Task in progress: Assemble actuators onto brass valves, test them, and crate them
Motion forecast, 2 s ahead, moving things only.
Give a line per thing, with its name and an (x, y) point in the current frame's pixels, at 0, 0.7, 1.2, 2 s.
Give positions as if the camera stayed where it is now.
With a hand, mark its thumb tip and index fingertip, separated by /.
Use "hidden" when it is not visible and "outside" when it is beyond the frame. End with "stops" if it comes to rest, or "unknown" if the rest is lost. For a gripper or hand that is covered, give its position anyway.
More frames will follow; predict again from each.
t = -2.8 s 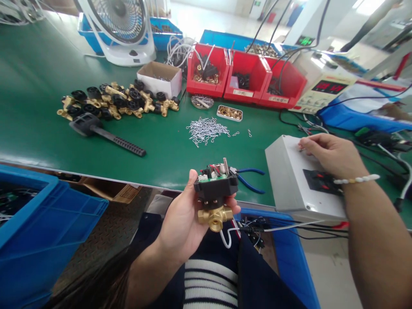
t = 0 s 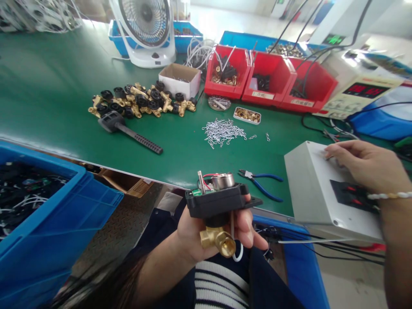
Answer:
black actuator with brass valve assembly: (218, 210) (240, 198) (244, 196) (263, 208)
left hand: (222, 190)/(248, 199) (223, 176)/(235, 172) (233, 178)/(242, 177) (250, 188)/(261, 186)
right hand: (326, 150)/(327, 154) (360, 135)/(358, 145) (310, 259)/(297, 246) (255, 241)/(247, 231)

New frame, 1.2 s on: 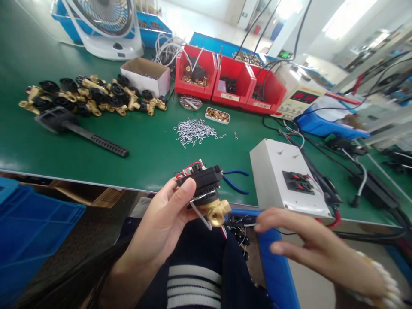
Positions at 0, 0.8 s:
black actuator with brass valve assembly: (208, 192) (221, 202)
left hand: (196, 176)/(207, 174) (208, 185)/(221, 181)
right hand: (266, 241)/(256, 231) (230, 232)/(222, 224)

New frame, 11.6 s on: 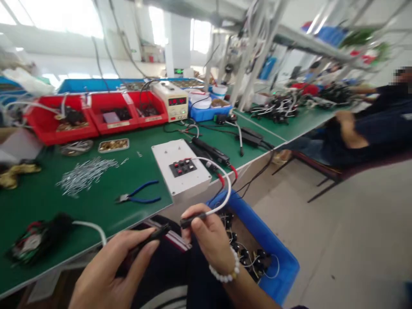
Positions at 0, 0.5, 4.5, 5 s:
black actuator with green circuit board and white cable: (40, 240) (40, 240) hidden (81, 221)
white test cable with black connector: (222, 204) (216, 204) (198, 208) (198, 208)
right hand: (190, 223)/(181, 220) (179, 222)/(171, 220) (156, 147)/(164, 155) (156, 144)/(161, 153)

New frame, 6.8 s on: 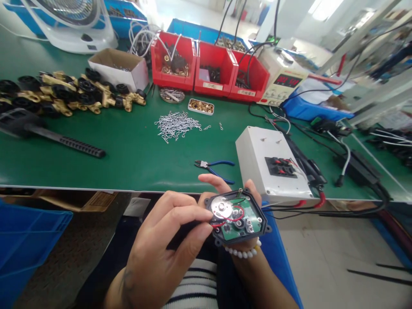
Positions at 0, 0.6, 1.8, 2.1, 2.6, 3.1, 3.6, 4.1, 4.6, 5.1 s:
black actuator with green circuit board and white cable: (236, 217) (228, 220) (177, 167) (177, 167) (177, 167) (177, 167) (177, 167) (177, 167) (187, 167) (181, 163)
brass valve with black collar: hidden hidden hidden hidden hidden outside (185, 195) (191, 205) (208, 203) (191, 202)
left hand: (202, 220)/(212, 218) (201, 218)/(209, 215) (162, 139)/(168, 151) (102, 111)/(99, 110) (8, 100)/outside outside (195, 203)/(179, 179) (211, 219)/(196, 189) (194, 171)/(180, 153) (164, 158)/(182, 144)
right hand: (251, 172)/(201, 178) (253, 182)/(201, 180) (217, 175)/(219, 158) (221, 173)/(220, 164) unknown

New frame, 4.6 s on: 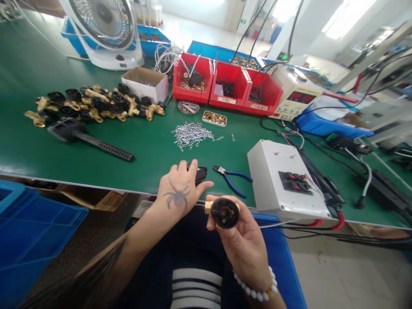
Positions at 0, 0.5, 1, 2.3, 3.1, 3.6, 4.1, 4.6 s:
black actuator with green circuit board and white cable: (199, 175) (198, 172) (197, 180) (220, 186) (187, 173) (185, 176) (188, 175) (200, 180)
brass valve with black collar: (223, 212) (206, 210) (205, 218) (227, 218) (196, 187) (193, 191) (196, 193) (207, 206)
small metal retaining clip: hidden hidden hidden hidden hidden hidden (205, 169) (203, 185)
left hand: (206, 179)/(193, 162) (184, 167)/(199, 154) (184, 192)/(193, 159) (221, 226)/(205, 178) (193, 191)/(180, 168) (191, 192)/(180, 170) (196, 197)/(185, 165) (205, 210)/(194, 167)
right hand: (225, 221)/(222, 198) (215, 211)/(205, 197) (216, 217)/(201, 201) (259, 183)/(231, 169) (198, 141)/(202, 143) unknown

